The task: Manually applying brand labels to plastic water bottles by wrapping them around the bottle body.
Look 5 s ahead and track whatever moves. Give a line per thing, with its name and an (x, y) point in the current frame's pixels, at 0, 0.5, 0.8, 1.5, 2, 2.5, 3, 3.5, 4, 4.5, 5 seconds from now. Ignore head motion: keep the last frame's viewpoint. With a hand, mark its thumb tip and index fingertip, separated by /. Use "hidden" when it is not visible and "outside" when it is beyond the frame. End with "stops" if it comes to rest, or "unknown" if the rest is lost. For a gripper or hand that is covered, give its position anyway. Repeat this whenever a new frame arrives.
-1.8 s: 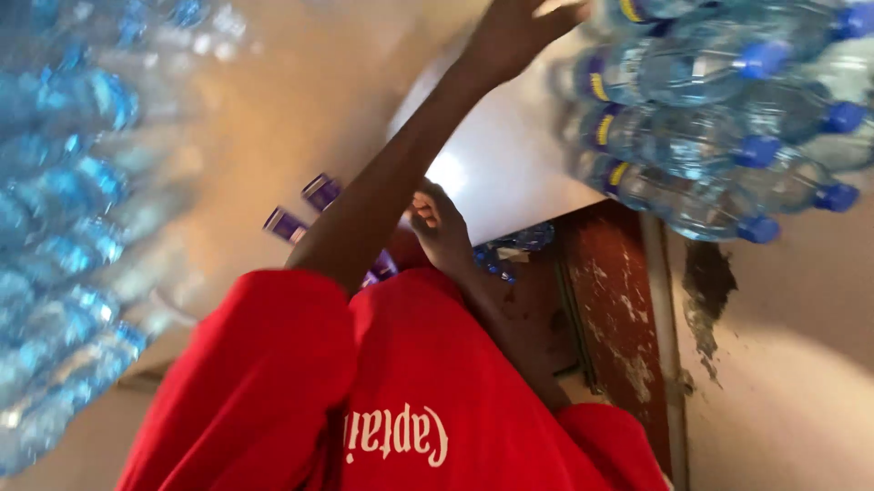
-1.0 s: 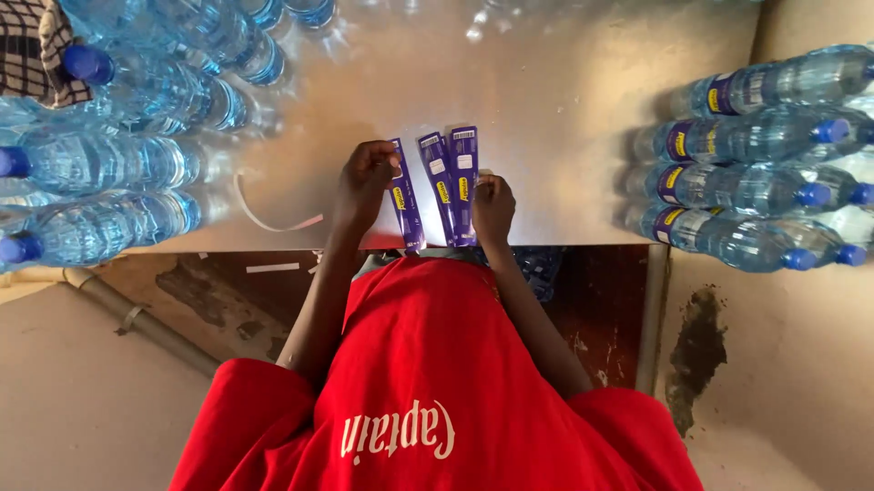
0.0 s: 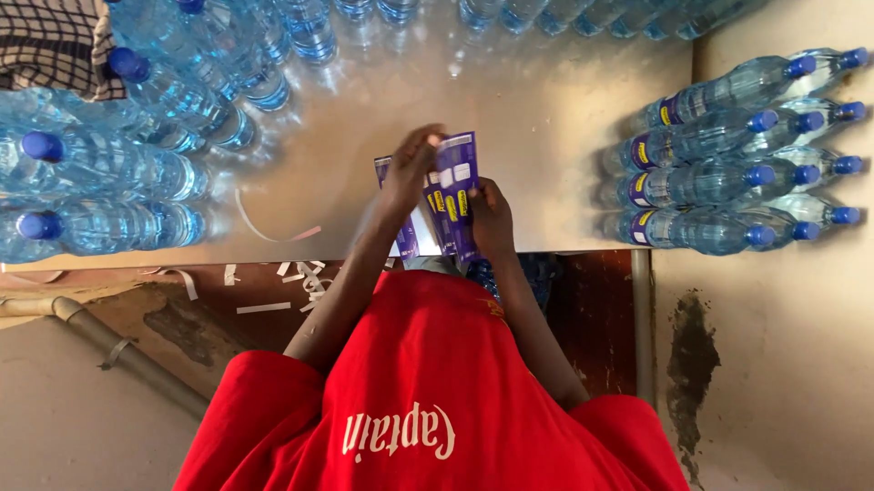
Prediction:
purple brand label: (459, 184) (467, 190) (450, 204) (438, 181) (227, 175) (339, 220) (513, 120) (416, 161) (559, 137) (559, 143) (474, 125)
clear water bottle with blue cap: hidden hidden hidden hidden hidden hidden hidden hidden hidden (478, 56) (491, 96)
white backing paper strip: hidden hidden hidden hidden hidden hidden (297, 237) (254, 238) stops
left hand: (435, 142)/(440, 132) (459, 160)/(462, 158) (460, 171)/(461, 171) (409, 164)/(417, 167) (182, 162)/(184, 160) (374, 206)/(359, 190) (255, 229)/(255, 234) (410, 157)/(423, 163) (495, 143)/(480, 95) (493, 60)/(473, 34) (478, 141)/(454, 118)
right hand: (470, 190)/(460, 181) (461, 202)/(450, 192) (485, 177)/(483, 174) (457, 172)/(469, 159) (382, 261)/(377, 238) (360, 208)/(365, 210) (581, 135)/(581, 144) (475, 222)/(467, 201) (604, 185)/(631, 176) (603, 180)/(626, 179) (518, 151)/(526, 145)

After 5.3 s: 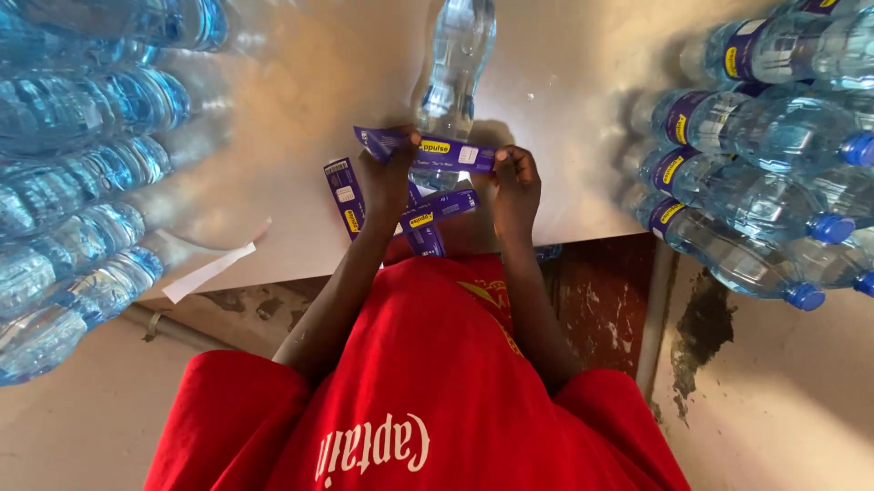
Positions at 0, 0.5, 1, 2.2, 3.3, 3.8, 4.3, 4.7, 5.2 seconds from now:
purple brand label: (434, 149) (438, 142) (438, 142) (409, 137) hidden hidden (685, 69) stops
purple brand label: (423, 217) (423, 217) (423, 217) (423, 217) (423, 217) (397, 237) (373, 256) (382, 196) (374, 264)
clear water bottle with blue cap: (455, 75) (455, 75) (458, 85) (423, 107) (584, 168) (761, 56) (770, 69) stops
left hand: (423, 136)/(416, 137) (432, 123)/(421, 127) (430, 122)/(419, 128) (398, 132)/(389, 131) (529, 171)/(554, 98) (702, 83)/(732, 0) (256, 133)/(262, 114) (272, 211)/(273, 197) (370, 241)/(368, 230)
right hand: (501, 153)/(497, 153) (506, 146)/(497, 151) (489, 138)/(484, 144) (426, 90)/(426, 75) (524, 164)/(604, 137) (484, 207)/(484, 182) (391, 241)/(401, 208) (420, 198)/(428, 199) (427, 265)/(431, 232)

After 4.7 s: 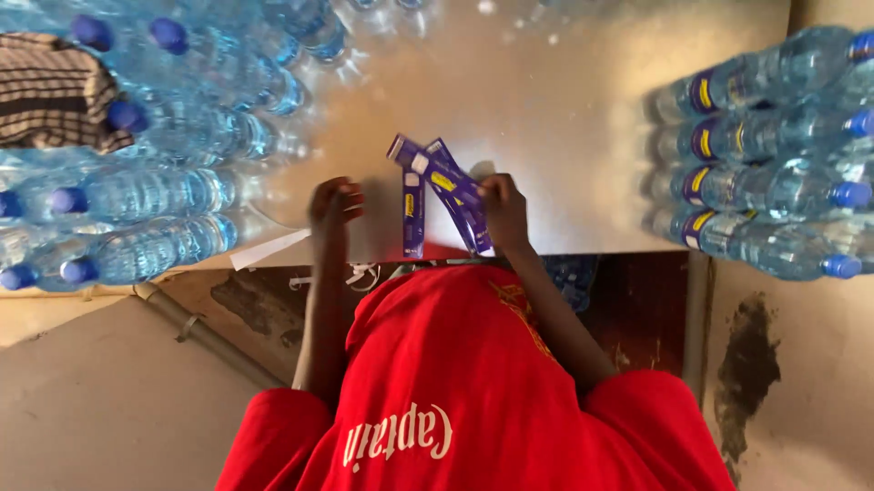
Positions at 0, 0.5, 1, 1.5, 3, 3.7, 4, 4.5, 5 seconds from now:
purple brand label: (442, 179) (448, 191) (426, 229) (524, 183) (392, 274) (332, 153) (524, 108) (626, 156) (550, 127)
clear water bottle with blue cap: hidden hidden hidden hidden hidden hidden hidden outside (521, 122)
left hand: (345, 187)/(346, 179) (446, 175)/(443, 170) (431, 205)/(436, 188) (309, 216)/(300, 230) (392, 242)/(385, 237) (387, 269)/(360, 246) (500, 213)/(498, 179) outside (519, 146)/(499, 124)
right hand: (474, 187)/(480, 191) (489, 207)/(493, 185) (436, 214)/(441, 218) (598, 175)/(614, 177) (405, 259)/(417, 217) (428, 244)/(424, 218) (540, 196)/(545, 188) (672, 213)/(694, 205) (592, 168)/(590, 168)

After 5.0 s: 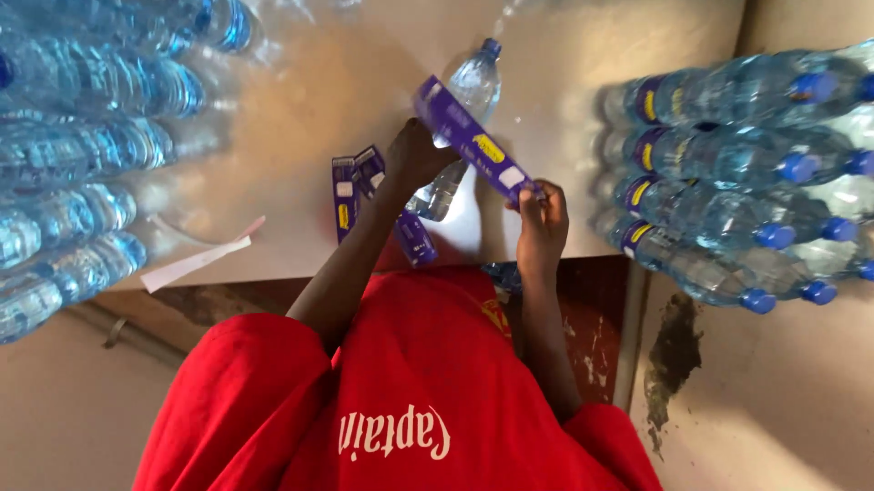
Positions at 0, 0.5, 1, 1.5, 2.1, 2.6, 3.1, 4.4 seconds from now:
purple brand label: (483, 146) (441, 176) (443, 174) (439, 175) (415, 180) (429, 196) (456, 223) hidden
clear water bottle with blue cap: (460, 123) (460, 129) (460, 129) (455, 137) (421, 138) (448, 149) (539, 154) (658, 274)
left hand: (459, 149)/(439, 121) (415, 163)/(415, 172) (413, 168)/(412, 160) (408, 168)/(407, 161) (390, 183)/(399, 180) (404, 164)/(387, 157) (461, 231)/(439, 157) (602, 266)/(644, 234)
right hand: (528, 189)/(528, 186) (481, 195)/(477, 196) (484, 183)/(477, 190) (472, 180)/(466, 179) (446, 160)/(436, 159) (458, 140)/(439, 134) (504, 181)/(505, 133) (550, 271)/(558, 267)

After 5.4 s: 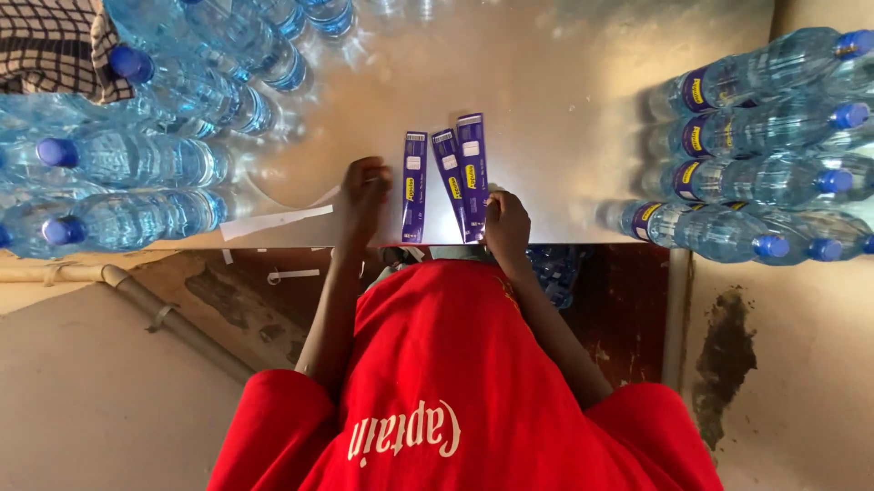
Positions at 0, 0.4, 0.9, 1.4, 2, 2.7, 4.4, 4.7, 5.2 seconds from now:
purple brand label: (472, 175) (475, 178) (465, 215) (437, 268) (476, 199) (413, 293) (680, 89) (659, 109) (563, 68)
clear water bottle with blue cap: hidden hidden hidden hidden hidden hidden outside (582, 31) (539, 119)
left hand: (386, 173)/(377, 162) (407, 159)/(405, 149) (478, 163)/(478, 157) (466, 183)/(469, 176) (309, 170)/(300, 188) (462, 226)/(463, 218) (602, 12)/outside unknown
right hand: (491, 201)/(488, 198) (501, 199)/(492, 202) (507, 190)/(496, 177) (479, 197)/(475, 192) (560, 165)/(565, 169) (478, 230)/(478, 210) (702, 192)/(715, 184) (685, 190)/(691, 185) (583, 149)/(580, 153)

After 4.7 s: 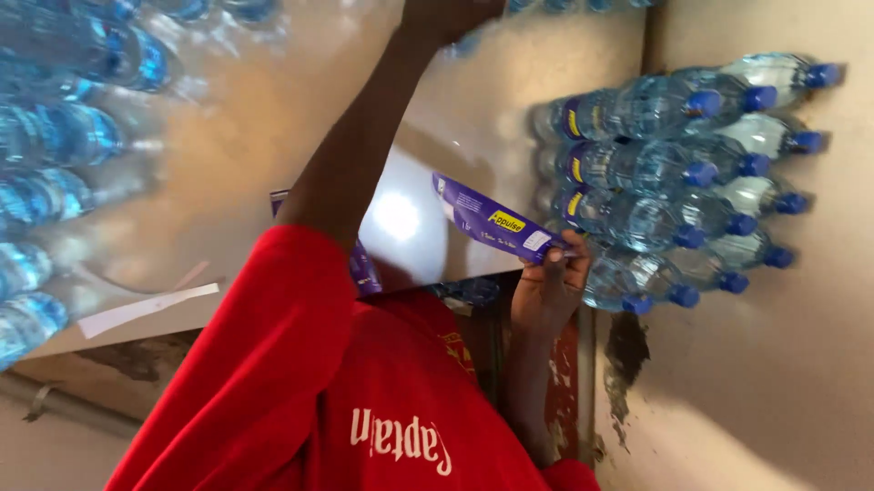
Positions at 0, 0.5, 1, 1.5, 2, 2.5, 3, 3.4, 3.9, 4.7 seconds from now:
purple brand label: (503, 222) (414, 180) (399, 219) (404, 216) (400, 215) (380, 222) (374, 228) (399, 246) (426, 255) (539, 213)
clear water bottle with blue cap: (450, 69) (422, 160) (421, 172) (421, 172) (417, 175) (390, 177) (387, 186) (423, 197) (484, 217) (583, 227)
right hand: (558, 250)/(567, 238) (466, 199)/(465, 201) (456, 227)/(451, 230) (458, 221)/(451, 225) (438, 211)/(433, 212) (418, 202)/(404, 199) (413, 184)/(402, 174) (442, 183)/(417, 164) (460, 257)/(475, 207) (386, 260)/(389, 245)

